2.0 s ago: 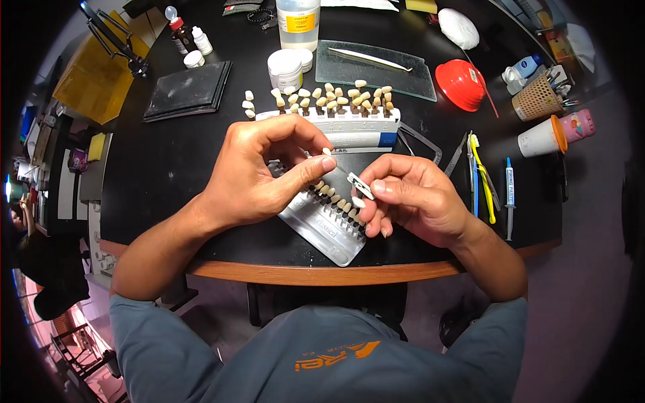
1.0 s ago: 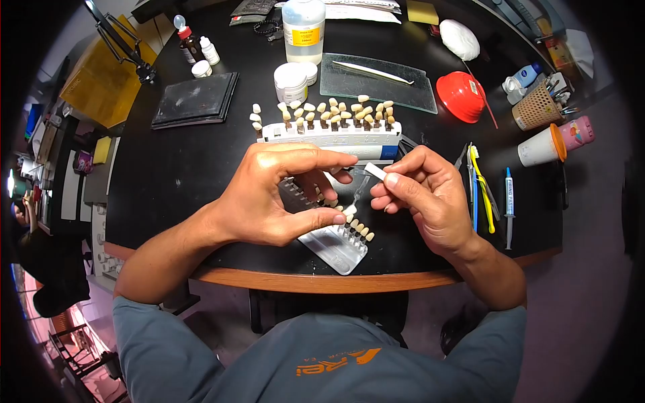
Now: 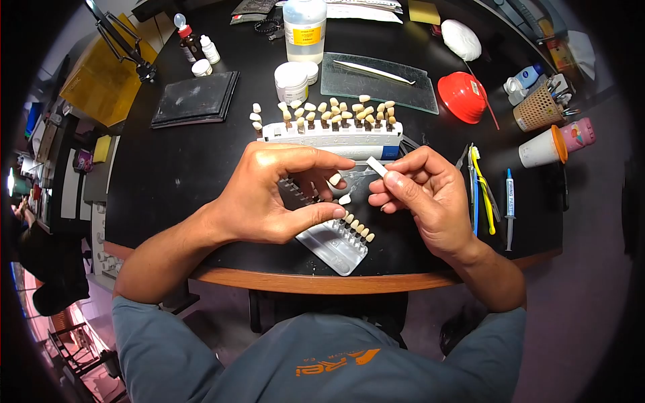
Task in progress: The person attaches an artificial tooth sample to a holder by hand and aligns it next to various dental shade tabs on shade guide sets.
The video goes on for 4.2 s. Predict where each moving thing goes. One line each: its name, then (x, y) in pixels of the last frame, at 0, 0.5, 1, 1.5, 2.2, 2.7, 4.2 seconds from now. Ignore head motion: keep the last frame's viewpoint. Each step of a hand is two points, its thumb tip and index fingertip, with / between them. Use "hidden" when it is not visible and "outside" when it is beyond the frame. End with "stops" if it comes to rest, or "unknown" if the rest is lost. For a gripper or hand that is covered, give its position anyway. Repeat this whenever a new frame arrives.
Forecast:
tooth shade tab with white handle: (363, 175) (357, 188) (358, 187) (354, 183) (356, 185) stops
left hand: (334, 213)/(349, 166) (328, 206)/(339, 179) (330, 200)/(338, 162) (332, 196)/(341, 158) (329, 186)/(339, 163) (331, 186)/(339, 169) (333, 198)/(341, 176)
right hand: (392, 177)/(387, 169) (380, 197)/(372, 177) (376, 201)/(362, 166) (375, 198)/(360, 161) (383, 193)/(354, 172) stops

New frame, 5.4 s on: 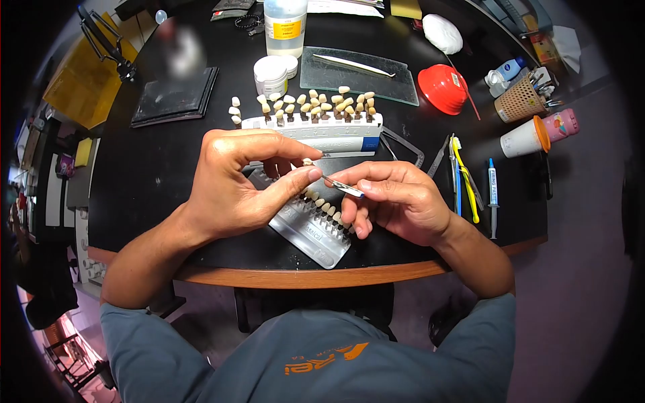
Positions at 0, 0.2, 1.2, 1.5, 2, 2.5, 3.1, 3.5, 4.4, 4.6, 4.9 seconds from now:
tooth shade tab with white handle: (336, 183) (337, 182) (329, 185) (334, 170) (329, 178) (329, 181) (329, 183) (328, 177) (327, 180) (326, 181) (325, 189)
left hand: (305, 174)/(311, 159) (306, 175)/(313, 158) (308, 178)/(323, 157) (306, 159)/(325, 141) (308, 162)/(325, 153) (308, 174)/(322, 158) (307, 175)/(320, 160) (302, 168)/(317, 148) (309, 179)/(308, 157) (310, 181)/(313, 163) (312, 187)/(303, 174)
right hand: (365, 184)/(331, 181) (363, 186)/(330, 178) (349, 212)/(330, 183) (354, 198)/(345, 175) (352, 208)/(342, 192) (352, 207)/(341, 192) (347, 208)/(336, 196) (349, 201)/(340, 190) (347, 206)/(341, 195) (347, 207)/(341, 195) (346, 213)/(340, 202)

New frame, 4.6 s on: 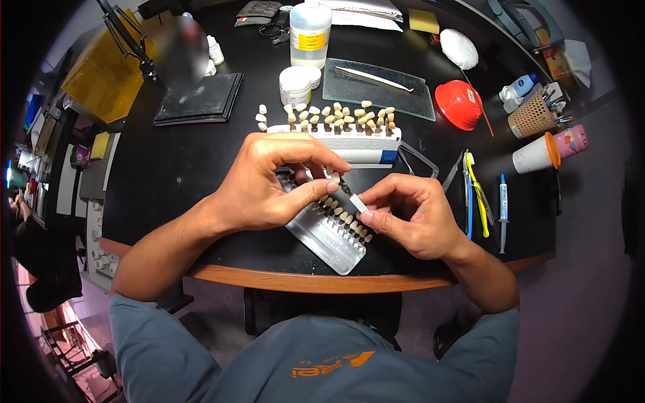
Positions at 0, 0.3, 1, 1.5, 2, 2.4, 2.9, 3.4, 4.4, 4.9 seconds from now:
tooth shade tab with white handle: (347, 190) (346, 198) (348, 194) (345, 197) (351, 185) (350, 191) (351, 188) (350, 191) (353, 206) (355, 188)
left hand: (331, 190)/(336, 173) (333, 195)/(326, 183) (329, 188)/(336, 179) (336, 204)/(329, 182) (323, 178)/(335, 161) (325, 188)/(328, 167) (325, 183)/(335, 162) (328, 189)/(336, 168) (330, 209)/(337, 193) (330, 189)/(336, 168)
right hand: (365, 216)/(359, 205) (364, 222)/(358, 211) (367, 216)/(362, 208) (365, 220)/(359, 212) (370, 212)/(365, 201) (368, 217)/(363, 206) (370, 215)/(364, 204) (370, 217)/(364, 205) (374, 221)/(369, 214) (377, 210)/(371, 202)

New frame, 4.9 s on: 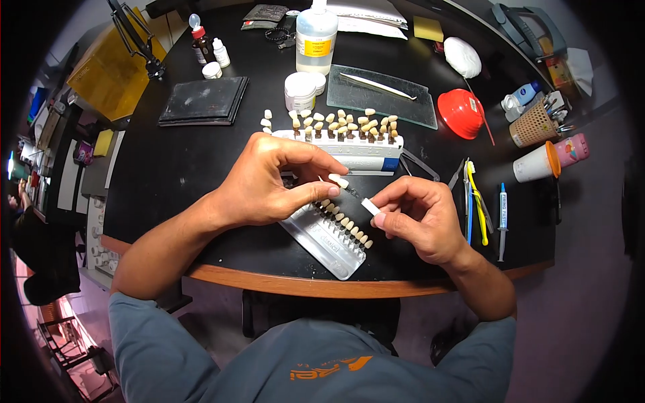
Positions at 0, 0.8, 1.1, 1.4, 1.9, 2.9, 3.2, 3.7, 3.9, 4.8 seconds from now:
tooth shade tab with white handle: (357, 194) (364, 198) (362, 195) (363, 193) (356, 189) (416, 183) (408, 190) (396, 199) (373, 206) (360, 185)
left hand: (332, 195)/(339, 175) (331, 213)/(335, 202) (336, 211)/(338, 196) (337, 208)/(337, 193) (329, 198)/(329, 184) (327, 201)/(323, 197) (326, 197)/(306, 199) (297, 183)/(280, 185) (297, 182)/(279, 184) (320, 193)/(308, 189)
right hand: (378, 217)/(372, 208) (395, 193)/(390, 185) (391, 192)/(387, 184) (393, 193)/(390, 184) (385, 196)/(382, 181) (440, 159)/(428, 158) (433, 166)/(422, 163) (421, 171)/(410, 171) (397, 184)/(387, 183) (391, 181)/(384, 176)

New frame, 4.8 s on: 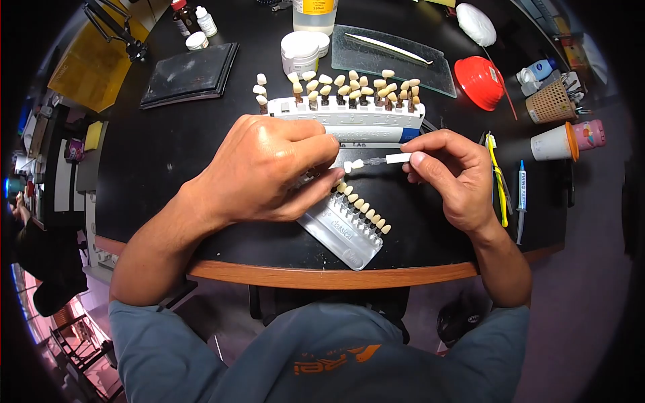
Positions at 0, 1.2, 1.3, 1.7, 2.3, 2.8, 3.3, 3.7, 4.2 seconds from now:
tooth shade tab with white handle: (377, 161) (380, 163) (378, 165) (372, 173) (381, 161) (376, 168) (375, 170) (368, 212) (363, 203)
left hand: (329, 172)/(315, 168) (340, 180)/(344, 162) (341, 180)/(345, 161) (337, 182)/(342, 171) (338, 172)/(343, 151) (343, 169)/(347, 152) (340, 169)/(344, 156) (331, 208)/(339, 200) (340, 209)/(345, 192)
right hand: (414, 156)/(405, 150) (419, 161)/(411, 154) (417, 164)/(407, 155) (414, 174)/(405, 161) (410, 166)/(400, 161) (407, 172)/(398, 169) (404, 174)/(395, 172) (386, 215)/(381, 212) (388, 208)/(383, 205)

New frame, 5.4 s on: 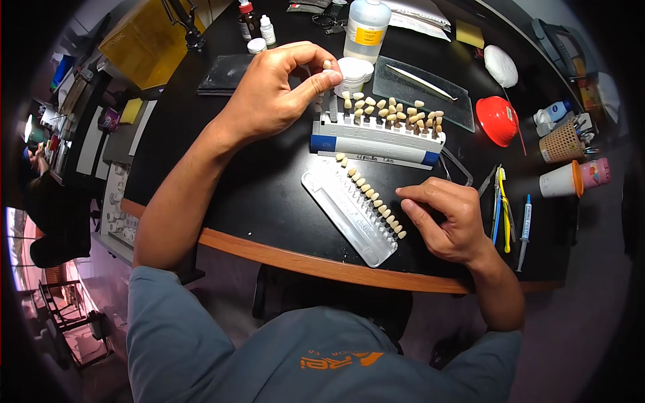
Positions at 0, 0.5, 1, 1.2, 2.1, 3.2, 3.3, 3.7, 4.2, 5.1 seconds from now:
tooth shade tab with white handle: (333, 96) (333, 101) (334, 96) (335, 101) (332, 112) (319, 107) (320, 106) (330, 109) (330, 109) (337, 113)
clear flat classical shade guide: (354, 212) (354, 212) (354, 212) (354, 212) (355, 215) (359, 228) stops
left hand: (335, 77)/(333, 77) (342, 83)/(343, 76) (341, 77)/(347, 65) (342, 82)/(348, 66) (336, 81)/(344, 74) (328, 146)/(351, 72) (328, 146)/(352, 74) (332, 154)/(364, 71) (332, 147)/(359, 52) (341, 109)/(346, 103)
right hand: (407, 203)/(404, 195) (407, 204)/(403, 196) (407, 205)/(403, 197) (407, 206)/(403, 198) (397, 202)/(391, 172) (422, 169)/(430, 141) (418, 171)/(428, 140) (410, 176)/(440, 121) (411, 172)/(431, 132) (410, 172)/(430, 133)

